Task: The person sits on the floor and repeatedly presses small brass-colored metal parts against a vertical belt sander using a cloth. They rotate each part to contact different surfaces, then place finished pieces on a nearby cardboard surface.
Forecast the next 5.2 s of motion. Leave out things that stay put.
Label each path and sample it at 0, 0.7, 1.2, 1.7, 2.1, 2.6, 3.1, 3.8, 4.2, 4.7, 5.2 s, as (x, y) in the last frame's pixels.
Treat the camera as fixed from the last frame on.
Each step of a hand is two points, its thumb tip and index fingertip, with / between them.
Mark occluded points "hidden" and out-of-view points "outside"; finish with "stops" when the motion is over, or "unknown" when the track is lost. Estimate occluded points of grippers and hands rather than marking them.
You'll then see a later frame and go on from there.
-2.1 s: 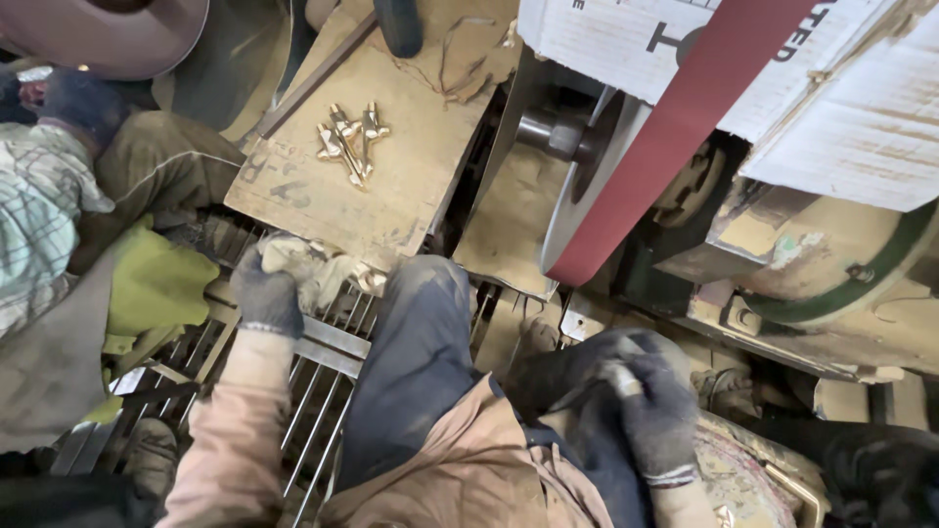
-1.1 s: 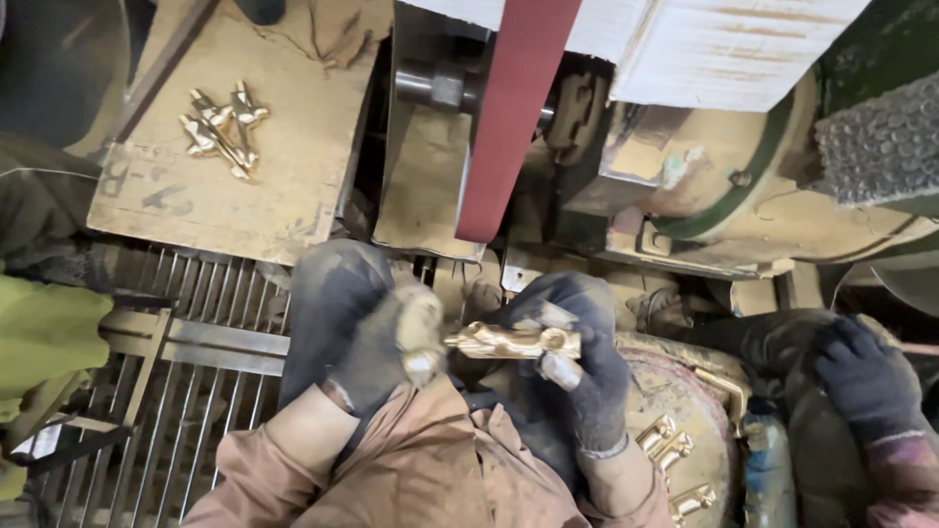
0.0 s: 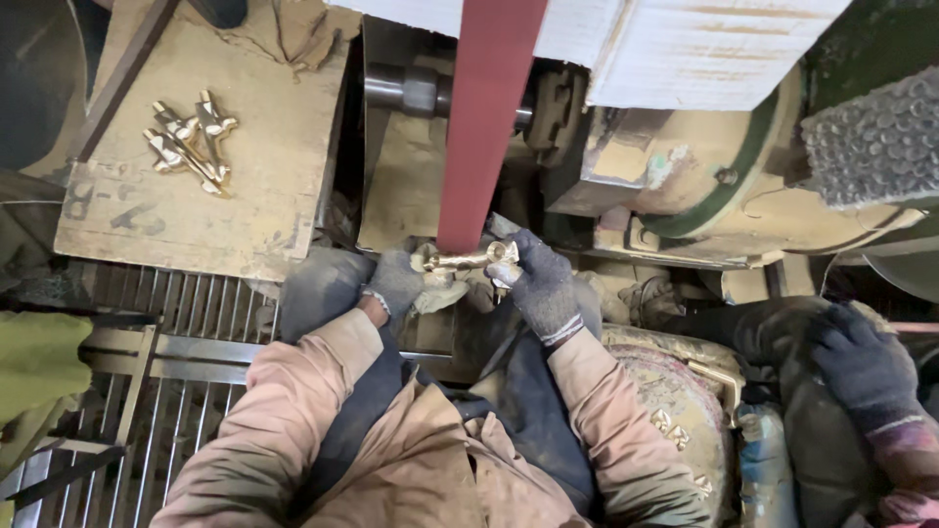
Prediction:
brass faucet body casting: (465, 260) (455, 263) (451, 263) (448, 264) (455, 310) (439, 340) (427, 252) stops
dirty beige cloth rag: (437, 292) (439, 310) (439, 313) (432, 306) (406, 337) (393, 354) (397, 280) (413, 282) (408, 280) stops
left hand: (468, 274)/(455, 247) (469, 284)/(468, 271) (471, 281)/(479, 260) (464, 269)/(471, 267) (422, 321)/(434, 286) (403, 350)/(418, 304) (416, 250)/(420, 211) (424, 232)/(425, 221) (421, 243)/(426, 214) (417, 236)/(429, 221) (412, 226)/(429, 226)
right hand: (490, 268)/(503, 250) (479, 219)/(480, 196) (477, 204)/(471, 204) (474, 202)/(472, 212) (499, 327)/(496, 295) (495, 377)/(485, 335) (478, 270)/(477, 259) (480, 235)/(473, 249) (480, 257)/(477, 254) (477, 246)/(472, 253) (475, 263)/(471, 259)

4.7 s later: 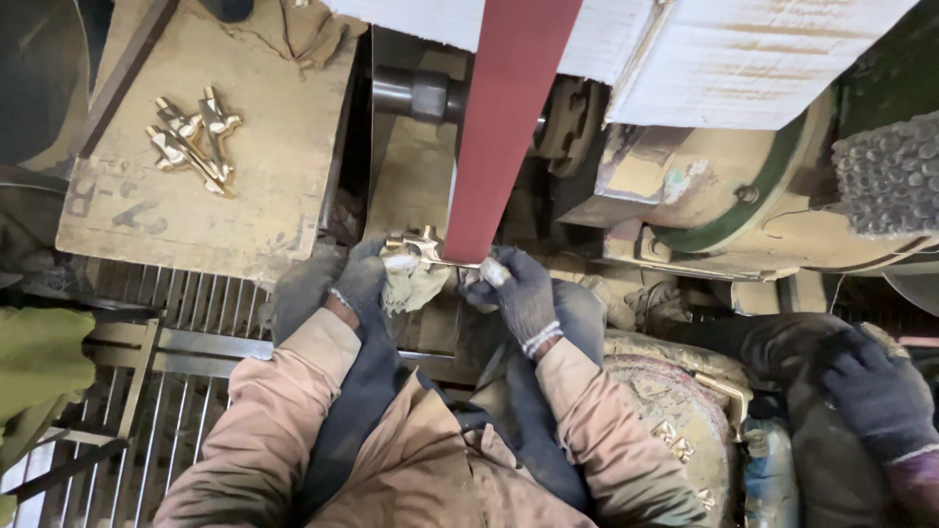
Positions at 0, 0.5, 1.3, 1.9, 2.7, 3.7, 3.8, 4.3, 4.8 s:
brass faucet body casting: (431, 252) (434, 254) (443, 323) (441, 258) (483, 381) (481, 377) (477, 371) (471, 274) (472, 265)
dirty beige cloth rag: (412, 285) (412, 285) (403, 354) (410, 296) (436, 406) (411, 392) (408, 388) (413, 303) (422, 300)
left hand: (423, 245)/(435, 229) (418, 234)/(436, 233) (401, 329)/(404, 299) (421, 245)/(432, 233) (458, 430)/(462, 368) (424, 386)/(435, 351) (423, 379)/(432, 345) (439, 291)/(433, 260) (442, 261)/(449, 248)
right hand: (484, 255)/(479, 261) (481, 272)/(478, 268) (497, 346)/(501, 315) (485, 269)/(481, 267) (521, 362)/(483, 330) (496, 404)/(509, 370) (498, 400)/(511, 370) (487, 285)/(492, 250) (492, 269)/(493, 246)

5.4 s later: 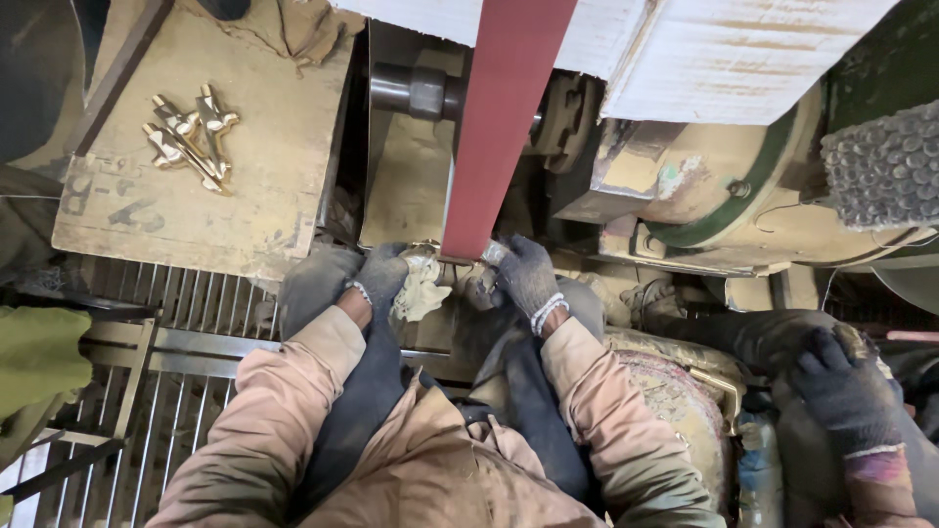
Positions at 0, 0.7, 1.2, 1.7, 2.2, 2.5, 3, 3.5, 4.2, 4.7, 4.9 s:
brass faucet body casting: (458, 260) (462, 258) (465, 260) (476, 266) (490, 321) (488, 276) (477, 274) (472, 265) (497, 307) (495, 279) (492, 274)
dirty beige cloth rag: (420, 292) (421, 294) (424, 301) (427, 308) (424, 351) (431, 308) (426, 306) (419, 300) (441, 322) (455, 304) (456, 305)
left hand: (443, 245)/(449, 237) (442, 251)/(447, 242) (442, 261)/(442, 255) (455, 265)/(458, 268) (445, 336)/(460, 306) (453, 273)/(465, 265) (449, 272)/(458, 258) (439, 259)/(445, 253) (466, 284)/(473, 278) (477, 257)/(483, 251) (478, 262)/(488, 261)
right hand: (480, 242)/(487, 251) (491, 242)/(486, 242) (502, 241)/(495, 245) (506, 242)/(504, 260) (525, 335)/(529, 312) (518, 286)/(518, 262) (515, 281)/(510, 263) (499, 251)/(486, 260) (524, 326)/(524, 309) (520, 287)/(529, 267) (498, 277)/(522, 269)

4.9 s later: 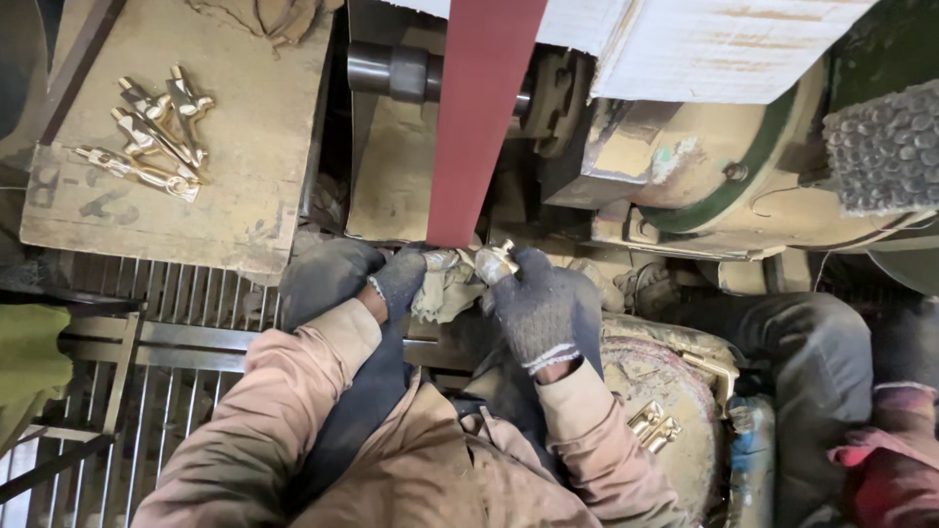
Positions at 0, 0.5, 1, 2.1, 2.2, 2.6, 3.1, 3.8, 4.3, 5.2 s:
brass faucet body casting: (481, 261) (478, 338) (472, 365) (454, 252) (455, 250) (456, 270) (562, 340) (659, 467) hidden hidden
brass faucet body casting: (136, 172) (136, 172) (136, 172) (136, 172) (136, 172) (136, 172) (136, 172) (136, 172) (136, 172) (146, 189)
dirty beige cloth rag: (446, 293) (420, 339) (403, 378) (410, 285) (411, 285) (402, 298) (370, 323) (288, 325) (262, 328) (190, 242)
left hand: (468, 249)/(478, 247) (439, 315)/(456, 291) (417, 367)/(435, 334) (426, 251)/(434, 233) (424, 245)/(433, 229) (412, 257)/(426, 250) (384, 326)/(373, 284) (309, 335)/(273, 276) (277, 325)/(270, 285) (213, 230)/(183, 205)
right hand: (487, 265)/(512, 256) (500, 374)/(512, 343) (503, 394)/(511, 357) (484, 252)/(483, 225) (480, 247)/(479, 227) (474, 278)/(483, 251) (571, 377)/(572, 338) (659, 481)/(669, 479) (633, 357)/(635, 339) (517, 316)/(519, 302)

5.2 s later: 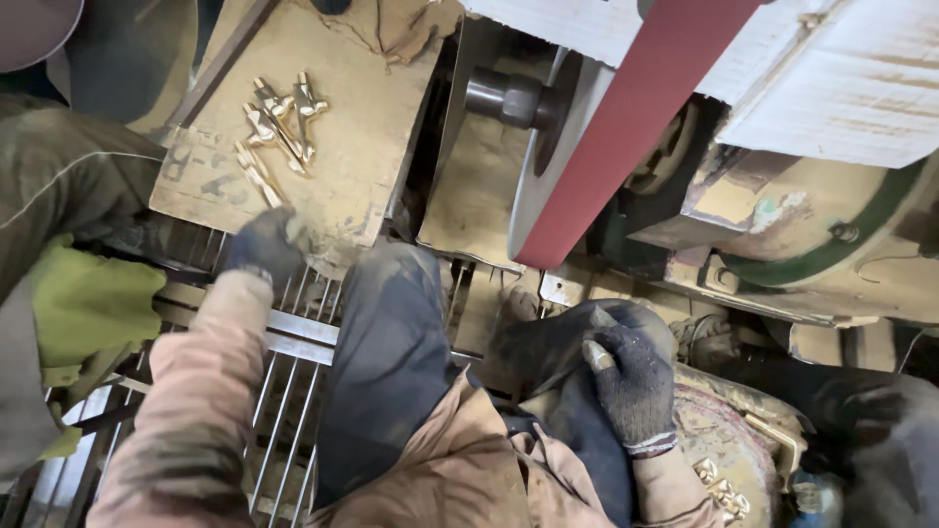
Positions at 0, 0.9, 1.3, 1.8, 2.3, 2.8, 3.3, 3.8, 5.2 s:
brass faucet body casting: (260, 179) (291, 239) (301, 255) (507, 354) (531, 367) (534, 273) (528, 271) (516, 279) (529, 350)
dirty beige cloth rag: (298, 232) (269, 200) (234, 262) (437, 345) (477, 362) (503, 295) (501, 304) (500, 315) (470, 347)
left hand: (319, 223)/(297, 198) (289, 185)/(268, 163) (267, 269)/(226, 227) (454, 361)/(448, 318) (483, 380)/(494, 340) (529, 295)/(519, 250) (516, 284)/(519, 266) (523, 296)/(528, 278) (484, 347)/(496, 324)
right hand: (592, 347)/(595, 333) (595, 348)/(604, 337) (529, 372)/(528, 353) (559, 407)/(540, 384) (573, 414)/(581, 351) (564, 294)/(587, 260) (557, 274)/(582, 234) (557, 234)/(559, 210) (570, 385)/(594, 364)

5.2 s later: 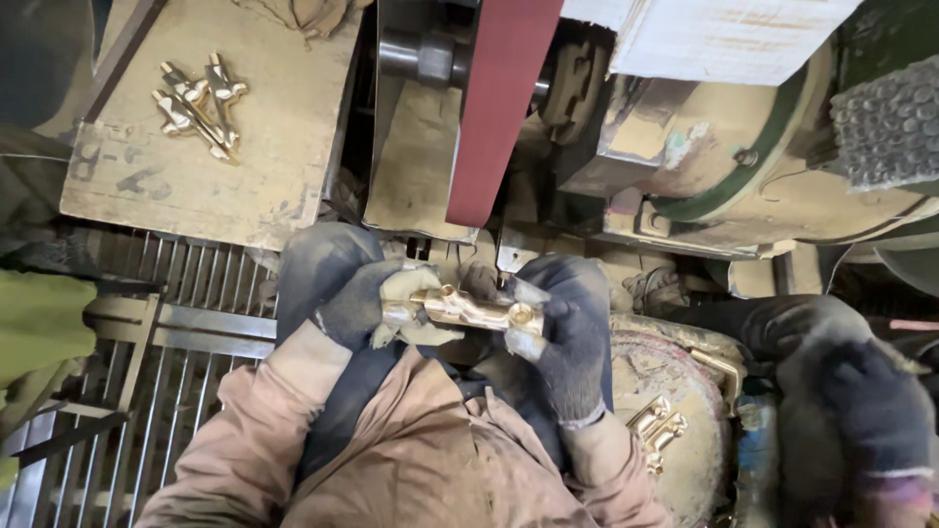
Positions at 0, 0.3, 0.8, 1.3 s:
brass faucet body casting: (477, 311) (462, 318) (440, 233) (435, 221)
dirty beige cloth rag: (412, 311) (407, 316) (393, 246) (409, 244)
left hand: (426, 308)/(436, 286) (415, 330)/(428, 285) (418, 229)/(420, 186) (426, 199)/(427, 176)
right hand: (508, 330)/(529, 308) (507, 344)/(517, 320) (484, 256)/(492, 236) (485, 221)/(474, 219)

